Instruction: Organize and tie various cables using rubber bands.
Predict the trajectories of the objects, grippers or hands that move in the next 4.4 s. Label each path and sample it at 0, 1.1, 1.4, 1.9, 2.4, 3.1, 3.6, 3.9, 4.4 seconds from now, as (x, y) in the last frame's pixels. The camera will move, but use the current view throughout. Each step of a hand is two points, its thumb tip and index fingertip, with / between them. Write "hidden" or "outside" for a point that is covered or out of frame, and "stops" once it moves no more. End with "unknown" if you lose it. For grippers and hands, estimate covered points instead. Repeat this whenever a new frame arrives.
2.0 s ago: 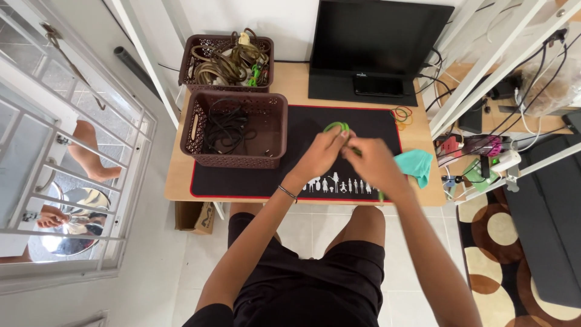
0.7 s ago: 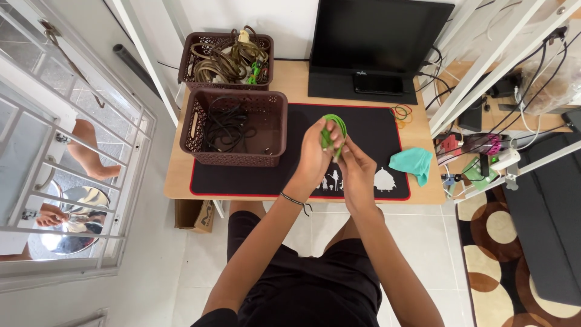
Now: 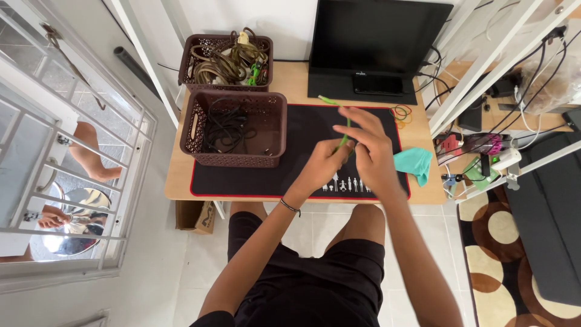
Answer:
bright green cable: (344, 138) (337, 139) (343, 136) (342, 147) (340, 152) (331, 154) (330, 140) (335, 145) (344, 154)
left hand: (348, 140)/(342, 158) (325, 121)/(329, 140) (328, 121)/(335, 142) (332, 129)/(336, 146) (330, 143)/(333, 123) (324, 140)/(326, 152) (323, 133)/(334, 153) (330, 138)/(338, 154) (336, 139)/(332, 156)
right hand: (361, 139)/(342, 123) (354, 151)/(349, 129) (344, 150)/(353, 127) (348, 142)/(343, 149) (349, 145)/(354, 148) (340, 150)/(335, 156) (325, 169)/(338, 134) (323, 159)/(337, 127) (325, 162)/(342, 148)

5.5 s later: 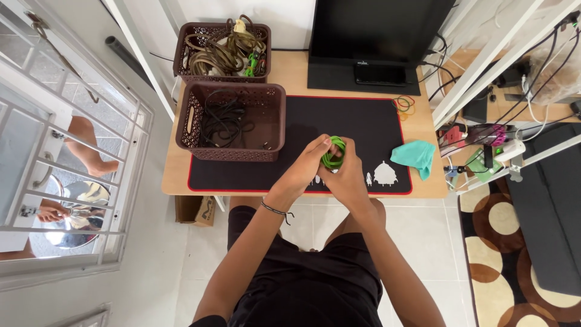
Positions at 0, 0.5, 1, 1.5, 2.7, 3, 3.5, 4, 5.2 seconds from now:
bright green cable: (333, 153) (338, 155) (340, 160) (346, 159) (336, 158) (338, 150) (335, 131) (327, 131) (345, 160)
green rubber band: (402, 104) (402, 104) (402, 104) (402, 104) (402, 104) (402, 104) (402, 104) hidden (335, 164)
left hand: (329, 139)/(334, 153) (337, 152)/(338, 153) (340, 186)/(336, 149) (340, 178)/(342, 156) (336, 165)/(335, 160) (343, 161)/(337, 148) (331, 144)/(332, 142) (332, 136)/(335, 141) (335, 175)/(338, 175)
right hand: (317, 163)/(333, 142) (326, 154)/(329, 158) (327, 156)/(326, 139) (334, 152)/(341, 127) (337, 139)/(339, 146) (341, 125)/(344, 140) (353, 108)/(353, 119) (397, 106)/(399, 105) (332, 170)/(329, 159)

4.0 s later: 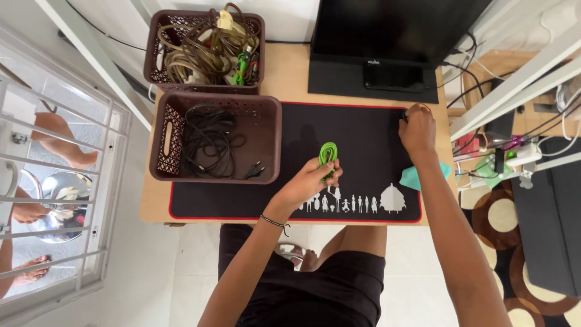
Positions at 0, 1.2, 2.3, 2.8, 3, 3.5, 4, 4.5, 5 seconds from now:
bright green cable: (328, 157) (349, 199) (330, 195) (345, 190) (334, 188) (311, 172) (329, 194) (349, 198) (342, 206)
green rubber band: hidden (338, 216) (336, 212) (335, 203) (332, 199) (326, 192) (350, 207) (341, 208) (332, 209)
left hand: (334, 163)/(337, 170) (336, 211)/(339, 209) (330, 203)/(332, 196) (330, 201)/(333, 197) (328, 198)/(326, 186) (315, 177)/(324, 173) (323, 190)/(334, 199) (341, 209)/(338, 201) (333, 219)/(336, 197)
right hand: (406, 118)/(409, 117) (334, 217)/(331, 201) (379, 199)/(354, 181) (328, 191)/(329, 180) (327, 194)/(333, 190) (339, 206)/(341, 213) (360, 203)/(358, 190) (345, 195)/(343, 177) (334, 210)/(346, 193)

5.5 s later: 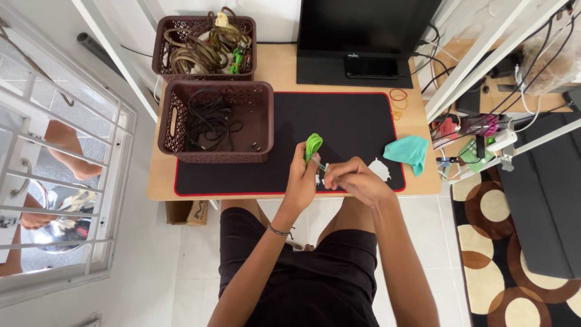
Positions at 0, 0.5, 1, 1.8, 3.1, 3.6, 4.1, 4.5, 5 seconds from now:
bright green cable: (313, 147) (327, 152) (332, 152) (336, 173) (325, 114) (327, 105) (333, 104) (338, 104) (327, 110)
green rubber band: (320, 166) hidden hidden hidden (324, 114) (326, 106) (333, 105) (334, 104) (327, 113)
left hand: (318, 153)/(320, 147) (327, 160)/(325, 147) (323, 169)/(324, 144) (327, 180)/(330, 170) (327, 130)/(335, 127) (329, 123)/(325, 111) (329, 124)/(324, 113) (313, 113)/(326, 120) (330, 124)/(335, 123)
right hand: (337, 182)/(331, 183) (350, 152)/(337, 154) (337, 156)/(330, 167) (331, 158)/(326, 161) (341, 122)/(347, 108) (331, 116)/(330, 114) (331, 111)/(325, 111) (334, 110)/(334, 94) (349, 109)/(346, 93)

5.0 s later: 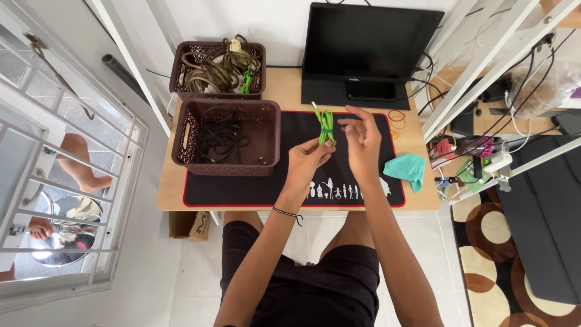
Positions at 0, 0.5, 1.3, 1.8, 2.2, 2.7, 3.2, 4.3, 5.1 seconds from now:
bright green cable: (326, 128) (334, 125) (326, 141) (332, 133) (334, 134) (299, 100) (251, 63) (249, 75) (249, 75)
green rubber band: (326, 131) (334, 128) (333, 133) (332, 135) (334, 136) (298, 105) hidden hidden hidden
left hand: (329, 141)/(333, 140) (333, 140)/(337, 133) (330, 143)/(336, 129) (334, 147)/(333, 153) (339, 152)/(327, 151) (297, 116)/(296, 112) (250, 79)/(244, 77) (197, 93)/(197, 104) outside
right hand: (346, 127)/(344, 113) (356, 129)/(351, 127) (344, 144)/(338, 146) (342, 138)/(338, 138) (335, 128)/(329, 126) (352, 124)/(345, 108) (469, 196)/(445, 176) (518, 257)/(511, 264) (290, 170)/(287, 155)

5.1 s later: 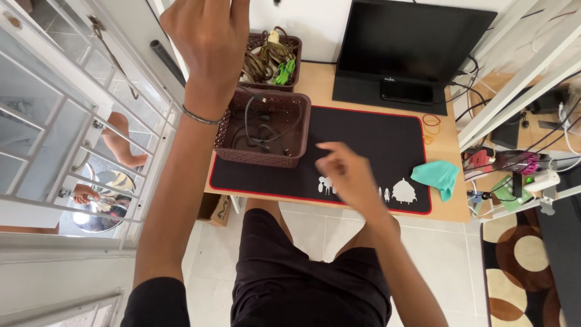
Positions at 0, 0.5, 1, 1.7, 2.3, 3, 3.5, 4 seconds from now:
black USB cable: (251, 109) (293, 69) (339, 24) (365, 160) (349, 137) (357, 164) (340, 151) (338, 157)
right hand: (317, 167)/(314, 151) (286, 193)/(283, 172) (293, 158)/(317, 128) (358, 202)/(357, 194) (355, 199)/(357, 190) (346, 152)/(376, 165) (353, 155)/(359, 162) (342, 184)/(344, 193)

